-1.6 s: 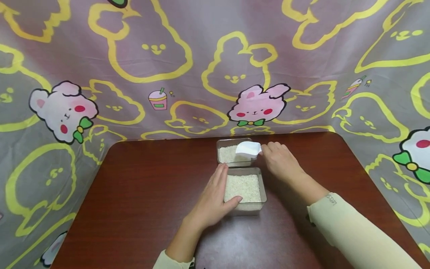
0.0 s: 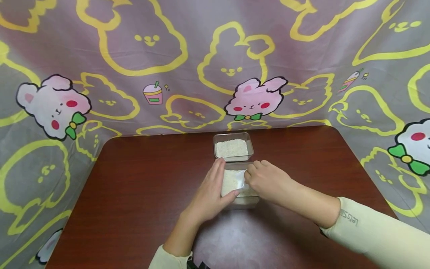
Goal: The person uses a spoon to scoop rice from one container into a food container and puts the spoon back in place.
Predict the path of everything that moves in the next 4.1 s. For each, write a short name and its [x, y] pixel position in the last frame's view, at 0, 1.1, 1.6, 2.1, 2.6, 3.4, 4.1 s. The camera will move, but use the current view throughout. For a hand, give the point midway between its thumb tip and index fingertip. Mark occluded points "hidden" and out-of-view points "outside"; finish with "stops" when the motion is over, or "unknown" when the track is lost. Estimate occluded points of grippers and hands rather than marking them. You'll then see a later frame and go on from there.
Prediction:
white plastic scoop: [239, 179] [231, 180] [235, 180] [240, 177] [247, 176] [250, 169] [248, 145]
right hand: [254, 178] [242, 175] [249, 177] [255, 174] [263, 177] [267, 170] [263, 149]

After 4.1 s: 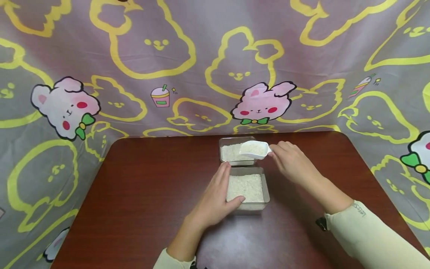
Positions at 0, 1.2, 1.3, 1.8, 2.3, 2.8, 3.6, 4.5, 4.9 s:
white plastic scoop: [255, 149] [256, 149] [257, 149] [261, 144] [264, 147] [262, 171] [255, 185] [242, 186] [240, 188]
right hand: [270, 153] [270, 147] [270, 147] [275, 149] [278, 154] [278, 177] [271, 181] [247, 191] [248, 190]

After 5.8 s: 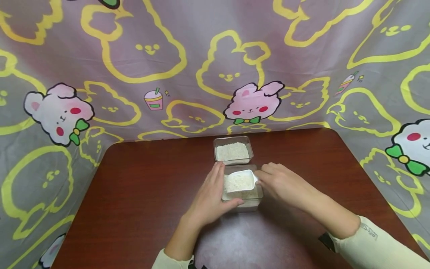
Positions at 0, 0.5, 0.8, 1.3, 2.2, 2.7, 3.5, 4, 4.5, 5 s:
white plastic scoop: [241, 182] [245, 179] [247, 176] [249, 168] [238, 146] [232, 146] [240, 143] [249, 141] [256, 156] [248, 177]
right hand: [255, 181] [260, 178] [261, 176] [264, 171] [250, 147] [243, 146] [251, 144] [261, 146] [270, 162] [263, 179]

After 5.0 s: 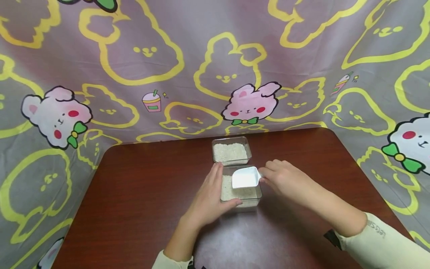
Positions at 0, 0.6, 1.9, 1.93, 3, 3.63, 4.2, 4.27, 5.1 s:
white plastic scoop: [247, 177] [243, 185] [235, 190] [235, 190] [244, 183] [244, 182] [245, 180] [245, 181] [248, 173]
right hand: [261, 178] [255, 182] [249, 194] [249, 194] [258, 187] [258, 185] [258, 185] [259, 185] [263, 178]

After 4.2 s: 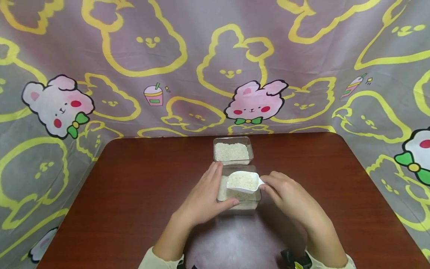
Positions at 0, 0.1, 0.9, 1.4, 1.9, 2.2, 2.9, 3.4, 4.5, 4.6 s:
white plastic scoop: [245, 182] [245, 182] [248, 174] [250, 156] [244, 149] [239, 148] [243, 148] [247, 147] [244, 176] [242, 180]
right hand: [259, 187] [259, 187] [264, 181] [264, 161] [255, 153] [251, 152] [254, 150] [259, 153] [258, 179] [255, 180]

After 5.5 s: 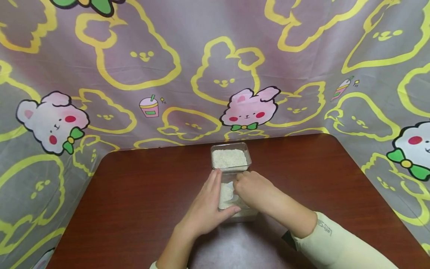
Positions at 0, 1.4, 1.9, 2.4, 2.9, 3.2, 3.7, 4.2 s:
white plastic scoop: [230, 191] [247, 186] [250, 175] [252, 154] stops
right hand: [236, 192] [262, 191] [266, 181] [266, 160] [264, 157] [263, 155] [262, 151] [262, 151]

